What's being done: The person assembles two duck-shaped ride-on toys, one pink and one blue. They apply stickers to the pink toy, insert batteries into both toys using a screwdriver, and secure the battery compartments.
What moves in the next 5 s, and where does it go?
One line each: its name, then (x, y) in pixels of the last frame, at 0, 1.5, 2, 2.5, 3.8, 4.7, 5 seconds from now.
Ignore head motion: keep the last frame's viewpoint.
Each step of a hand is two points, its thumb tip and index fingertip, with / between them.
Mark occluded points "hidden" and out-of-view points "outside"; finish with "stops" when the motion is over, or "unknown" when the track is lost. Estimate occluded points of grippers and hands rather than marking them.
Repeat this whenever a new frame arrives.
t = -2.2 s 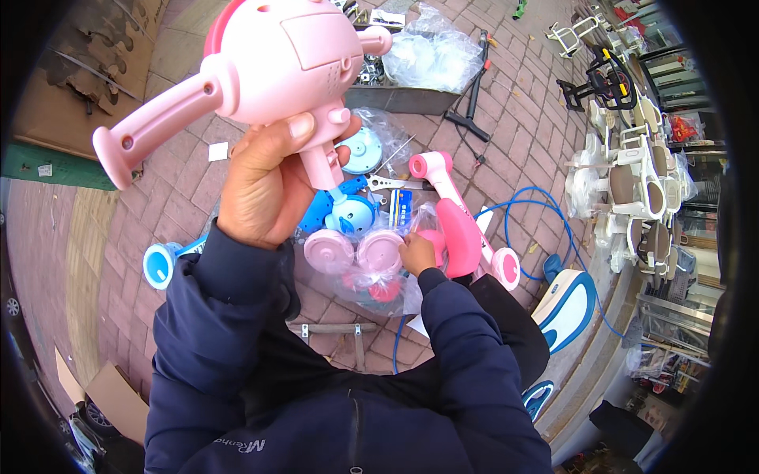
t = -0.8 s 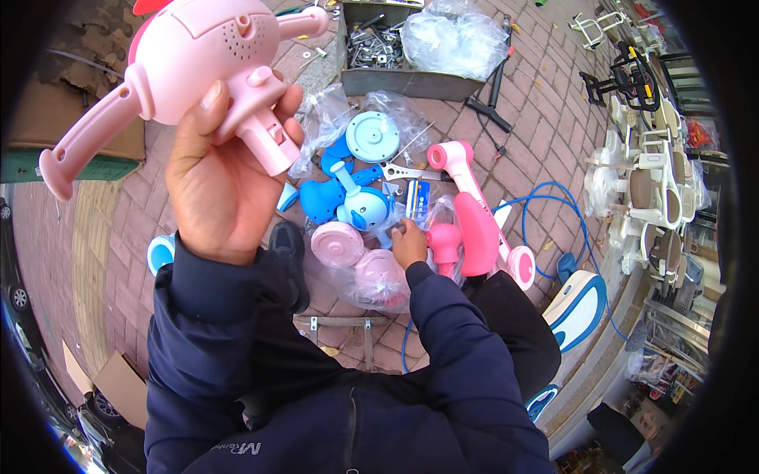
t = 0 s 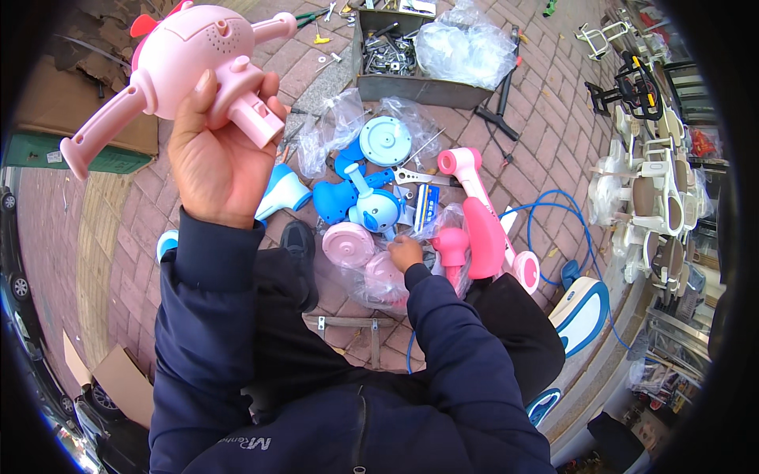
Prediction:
pink toy handlebar head with red propeller: (196, 59) (415, 167) (362, 113) (443, 139) (369, 28) (402, 42) (380, 38)
screwdriver with orange handle: hidden hidden hidden hidden (529, 244) (552, 255) (526, 225)
pink battery cover: (190, 24) hidden (383, 111) (450, 147) (378, 29) (434, 81) (428, 85)
left hand: (200, 76)/(236, 60) (272, 137)/(272, 130) (338, 207)/(362, 177) (448, 253)/(463, 182) (328, 105)/(405, 87) (382, 141)/(406, 102) (370, 126)/(372, 105)
right hand: (387, 243)/(395, 239) (387, 209)/(382, 225) (337, 216)/(346, 205) (393, 267)/(435, 228) (571, 310)/(574, 262) (589, 331)/(595, 277) (570, 284)/(543, 247)

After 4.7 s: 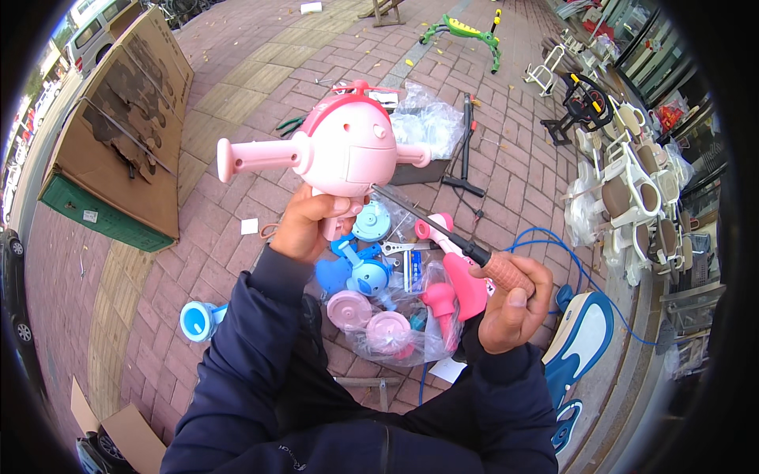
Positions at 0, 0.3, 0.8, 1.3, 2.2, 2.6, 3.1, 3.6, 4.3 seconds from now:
pink toy handlebar head with red propeller: (346, 145) (335, 144) (339, 151) (347, 157) (352, 157) (354, 157) (351, 155) (352, 159) (358, 163)
screwdriver with orange handle: (466, 248) (450, 238) (438, 234) (448, 226) (462, 227) (457, 227) (459, 223) (456, 226) (462, 222)
pink battery cover: (369, 164) (367, 167) (367, 173) (373, 172) (380, 171) (381, 172) (377, 166) (379, 169) (384, 171)
left hand: (341, 203)/(358, 181) (336, 198)/(338, 186) (342, 199)/(339, 184) (345, 199)/(346, 186) (351, 202)/(352, 185) (351, 200)/(350, 187) (348, 195)/(351, 187) (352, 199)/(352, 190) (357, 202)/(364, 186)
right hand: (519, 292)/(515, 255) (493, 266)/(475, 253) (461, 259)/(463, 245) (478, 246)/(482, 229) (500, 230)/(486, 231) (480, 237)/(478, 228) (493, 239)/(490, 226) (484, 237)/(482, 227) (500, 232)/(504, 212)

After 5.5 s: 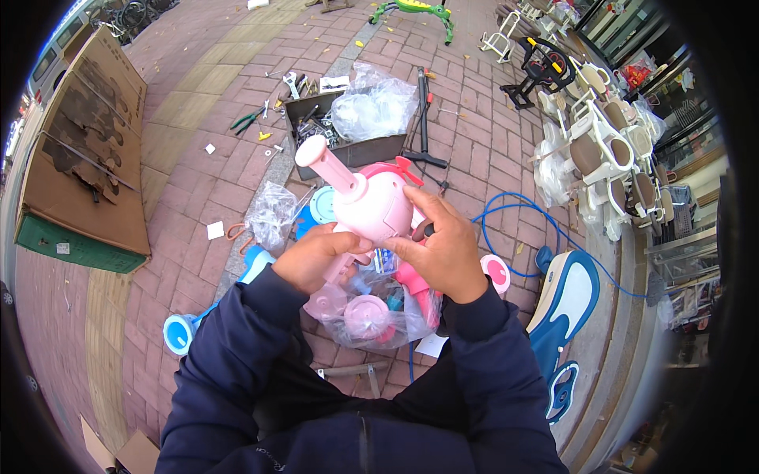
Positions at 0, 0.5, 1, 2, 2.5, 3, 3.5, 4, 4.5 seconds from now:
pink toy handlebar head with red propeller: (375, 206) (375, 205) (303, 156) (274, 153) (277, 148) (280, 149) (291, 157) (293, 149) (276, 188)
pink battery cover: (397, 216) (408, 210) (374, 218) (314, 221) (310, 214) (315, 218) (322, 224) (328, 215) (315, 257)
blue and white battery pack: (385, 261) (385, 261) (385, 261) (382, 245) (385, 248) (390, 249) (387, 246) stops
left hand: (363, 239)/(371, 240) (361, 234)/(370, 241) (295, 182)/(346, 184) (272, 184)/(299, 171) (266, 182)/(298, 171) (274, 185)/(302, 175) (290, 194)/(314, 183) (296, 181)/(316, 172) (277, 219)/(301, 208)
right hand: (390, 243)/(409, 192) (429, 220)/(426, 192) (397, 232)/(393, 209) (378, 257)/(388, 251) (397, 255)/(400, 243) (387, 265)/(393, 267) (375, 262)/(390, 255) (378, 254)/(382, 252) (361, 254)/(352, 242)

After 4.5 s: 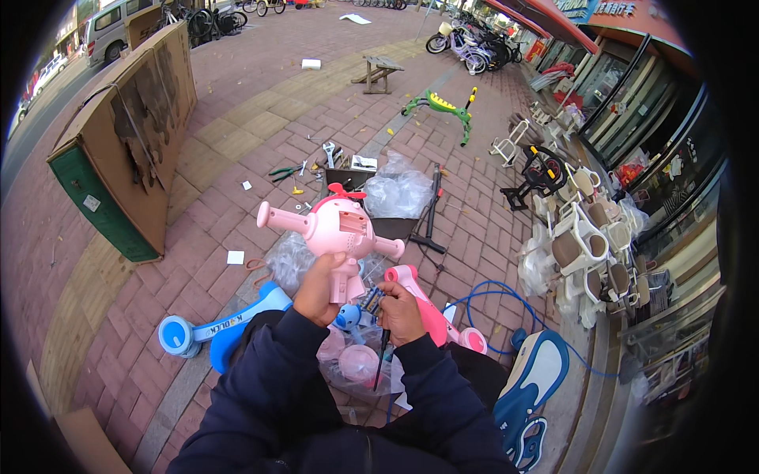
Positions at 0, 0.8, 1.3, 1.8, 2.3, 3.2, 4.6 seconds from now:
pink toy handlebar head with red propeller: (339, 229) (308, 258) (308, 259) (314, 248) (300, 248) (295, 242) (322, 217)
screwdriver with orange handle: (384, 340) hidden hidden (350, 385) (352, 385) (354, 385) hidden
pink battery cover: (355, 286) (341, 311) (342, 309) (344, 300) (336, 297) (337, 298) (352, 274)
left hand: (337, 250)/(350, 249) (317, 293)/(326, 277) (316, 294)/(326, 275) (320, 279)/(330, 258) (307, 279)/(317, 260) (296, 274)/(312, 256) (319, 249)/(334, 224)
right hand: (379, 297)/(373, 287) (323, 363)/(328, 337) (332, 347)/(335, 337) (328, 347)/(332, 345) (341, 340)/(350, 332) (328, 351)/(326, 343) (326, 358)/(330, 355)

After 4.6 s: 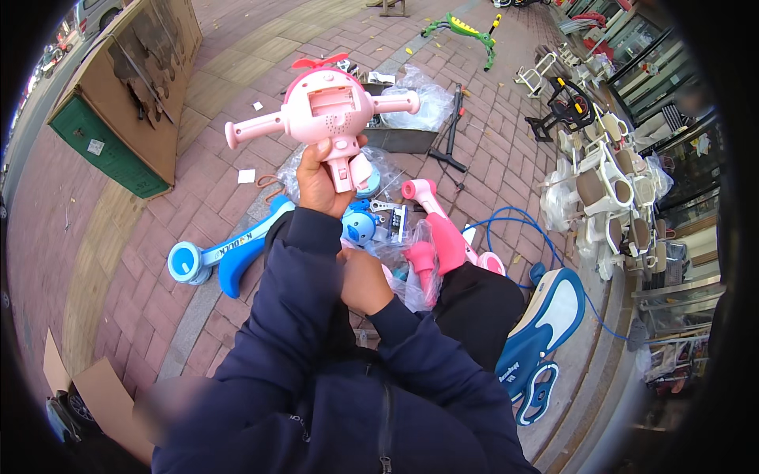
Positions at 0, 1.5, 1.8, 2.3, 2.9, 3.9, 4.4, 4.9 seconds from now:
pink toy handlebar head with red propeller: (326, 108) (411, 156) (404, 155) (401, 153) (398, 152) (389, 160) (393, 160) (377, 152)
screwdriver with orange handle: hidden (429, 256) (433, 254) (433, 252) (426, 251) (433, 254) (437, 255) (459, 252)
pink battery cover: (361, 169) (404, 224) (406, 219) (400, 222) (394, 225) (383, 233) (384, 235) (377, 226)
blue and yellow AA battery: hidden hidden hidden hidden (411, 210) (409, 222) (444, 210) (474, 199)
blue and yellow AA battery: hidden hidden hidden hidden (420, 205) (401, 221) (420, 213) (441, 205)
left hand: (322, 139)/(341, 118) (388, 177)/(416, 183) (386, 178)/(411, 182) (376, 177)/(410, 183) (371, 177)/(408, 183) (364, 183)/(401, 196) (362, 183)/(404, 201) (353, 182)/(385, 179)
right hand: (332, 269)/(337, 267) (410, 209)/(419, 196) (412, 207)/(419, 197) (422, 206)/(418, 195) (426, 205)/(413, 195) (415, 219)/(403, 211) (425, 218)/(419, 205) (466, 195)/(462, 194)

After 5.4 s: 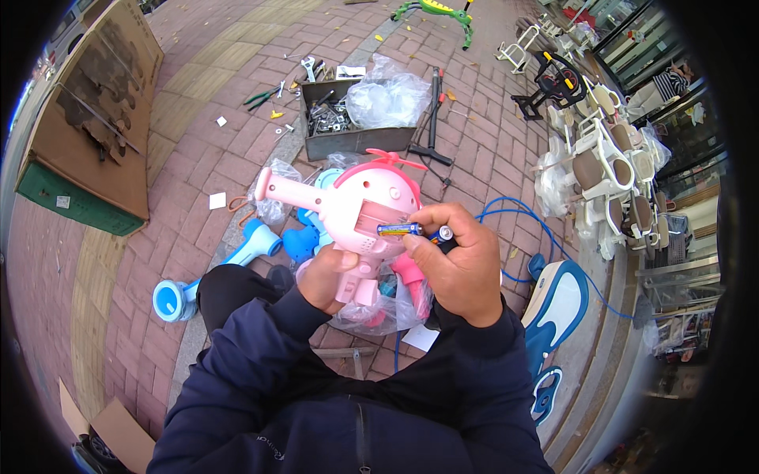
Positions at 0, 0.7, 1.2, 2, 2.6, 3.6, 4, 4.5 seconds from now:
pink toy handlebar head with red propeller: (370, 212) (376, 215) (380, 214) (383, 219) (380, 218) (390, 225) (376, 205) (331, 181)
pink battery cover: (366, 292) (367, 295) (375, 290) (377, 293) (377, 292) (377, 299) (375, 282) (368, 246)
blue and yellow AA battery: (398, 229) (385, 232) (388, 223) (391, 229) (394, 231) (403, 242) (388, 215) (343, 182)
blue and yellow AA battery: (440, 236) (434, 242) (439, 222) (404, 218) (395, 217) (409, 228) (392, 201) (339, 168)
left hand: (351, 257)/(377, 233) (356, 261)/(383, 236) (359, 249)/(387, 238) (367, 254)/(388, 242) (373, 257)/(387, 249) (375, 274)/(390, 254) (362, 244)/(382, 236) (330, 215)/(352, 206)
right hand: (410, 240)/(418, 220) (411, 242)/(412, 231) (429, 234)/(422, 218) (403, 225)/(405, 202) (403, 226)/(399, 212) (423, 205)/(432, 217) (417, 214)/(428, 225) (371, 249)/(377, 253)

